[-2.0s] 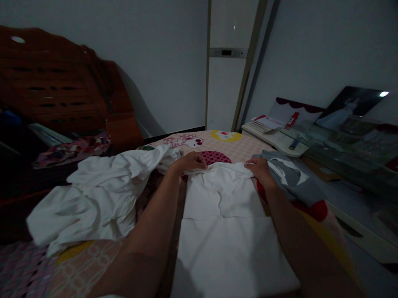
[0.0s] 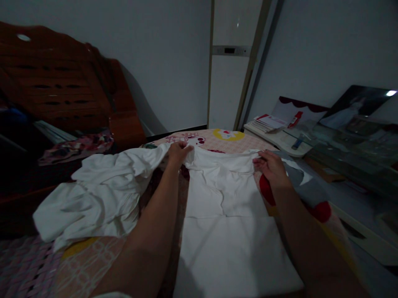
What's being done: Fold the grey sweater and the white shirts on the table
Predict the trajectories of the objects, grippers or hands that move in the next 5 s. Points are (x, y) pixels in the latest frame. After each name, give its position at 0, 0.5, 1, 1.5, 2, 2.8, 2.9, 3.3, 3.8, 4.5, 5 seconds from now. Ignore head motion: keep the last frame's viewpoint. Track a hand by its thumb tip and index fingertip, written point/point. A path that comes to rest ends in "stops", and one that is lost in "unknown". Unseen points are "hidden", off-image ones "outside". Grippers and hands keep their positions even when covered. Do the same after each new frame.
left hand: (191, 147)/(188, 149) (192, 150)/(190, 150) (195, 149)/(196, 147) (206, 167)/(208, 166) (205, 166)/(209, 165) (216, 159)/(219, 159) (206, 153)/(209, 150) (188, 154)/(192, 151) (190, 155)/(193, 149) (197, 155)/(199, 152) (193, 153)/(194, 149)
right hand: (256, 151)/(261, 154) (248, 157)/(246, 149) (238, 165)/(232, 158) (235, 171)/(230, 169) (253, 165)/(252, 164) (228, 170)/(223, 166) (226, 173)/(222, 170) (227, 173)/(228, 170) (234, 173)/(238, 170) (235, 183)/(236, 179) (229, 178)/(235, 179)

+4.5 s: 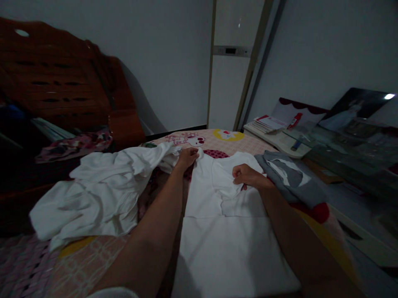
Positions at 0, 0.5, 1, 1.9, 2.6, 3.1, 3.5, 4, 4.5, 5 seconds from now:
left hand: (197, 155)/(199, 152) (193, 153)/(194, 148) (215, 163)/(221, 162) (220, 166)/(224, 163) (222, 172)/(226, 169) stops
right hand: (235, 183)/(236, 179) (229, 178)/(234, 179) (226, 183)/(229, 181) (244, 170)/(242, 169) (263, 179)/(249, 177) (269, 171)/(268, 175) (237, 188)/(235, 190) (226, 196)/(222, 196) (232, 210)/(231, 208) (225, 200)/(229, 201)

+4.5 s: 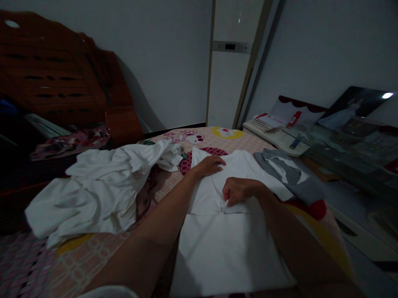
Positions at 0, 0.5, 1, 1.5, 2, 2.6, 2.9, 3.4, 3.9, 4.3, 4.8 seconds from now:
left hand: (221, 170)/(225, 166) (220, 169)/(225, 165) (221, 170)/(225, 165) (221, 170)/(225, 166) (234, 156)/(237, 161) (222, 166)/(215, 168) (217, 162)/(216, 165) (218, 160)/(219, 159) (218, 175)/(227, 158) (223, 159)/(225, 151) unknown
right hand: (230, 207)/(230, 206) (224, 198)/(228, 198) (273, 178)/(276, 175) unknown

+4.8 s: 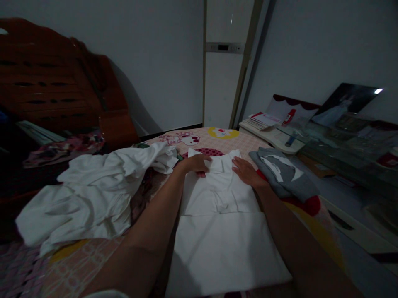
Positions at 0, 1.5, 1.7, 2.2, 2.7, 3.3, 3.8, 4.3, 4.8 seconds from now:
right hand: (232, 168)/(230, 161) (233, 168)/(230, 162) (231, 168)/(228, 168) (215, 190)/(215, 191) (215, 195)/(216, 196) (224, 174)/(220, 165) (232, 170)/(228, 162) stops

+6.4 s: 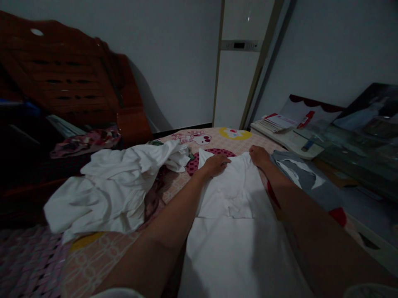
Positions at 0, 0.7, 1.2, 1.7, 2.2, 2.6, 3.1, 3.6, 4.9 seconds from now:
partly folded white shirt: (233, 220) (234, 221) (233, 219) (232, 220) (232, 221) (233, 220) (232, 215) (234, 214) (230, 183)
left hand: (225, 165)/(230, 163) (225, 165)/(230, 162) (206, 151)/(208, 149) (200, 159)/(196, 159) (200, 153)/(200, 152) (202, 153)/(205, 149) (237, 169)/(235, 173) (222, 224)/(222, 214) (218, 151)/(220, 150)
right hand: (252, 152)/(248, 152) (255, 151)/(251, 149) (228, 162)/(223, 162) (215, 153)/(213, 155) (212, 154)/(208, 152) (219, 152)/(212, 151) (257, 216)/(250, 208) (257, 230)/(255, 222) (240, 154)/(237, 153)

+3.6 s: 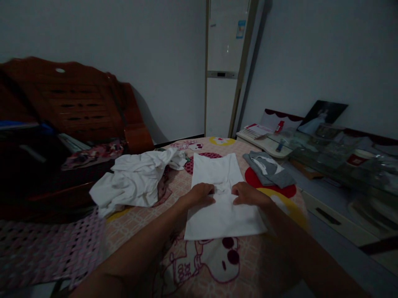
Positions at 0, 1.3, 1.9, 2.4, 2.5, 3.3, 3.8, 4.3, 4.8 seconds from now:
partly folded white shirt: (220, 195) (218, 178) (218, 175) (218, 174) (218, 175) (219, 175) (218, 177) stops
left hand: (212, 202)/(212, 196) (208, 154)/(209, 153) (208, 172)/(208, 165) (195, 182)/(190, 190) (195, 184)/(190, 190) (200, 187)/(199, 177) (198, 189)/(200, 182) (197, 190)/(198, 184) (195, 194)/(196, 185)
right hand: (236, 203)/(235, 198) (225, 155)/(223, 154) (227, 173)/(226, 168) (244, 183)/(247, 188) (244, 185)/(246, 189) (245, 190)/(243, 183) (246, 191)/(244, 189) (246, 190)/(246, 190) (247, 193)/(247, 194)

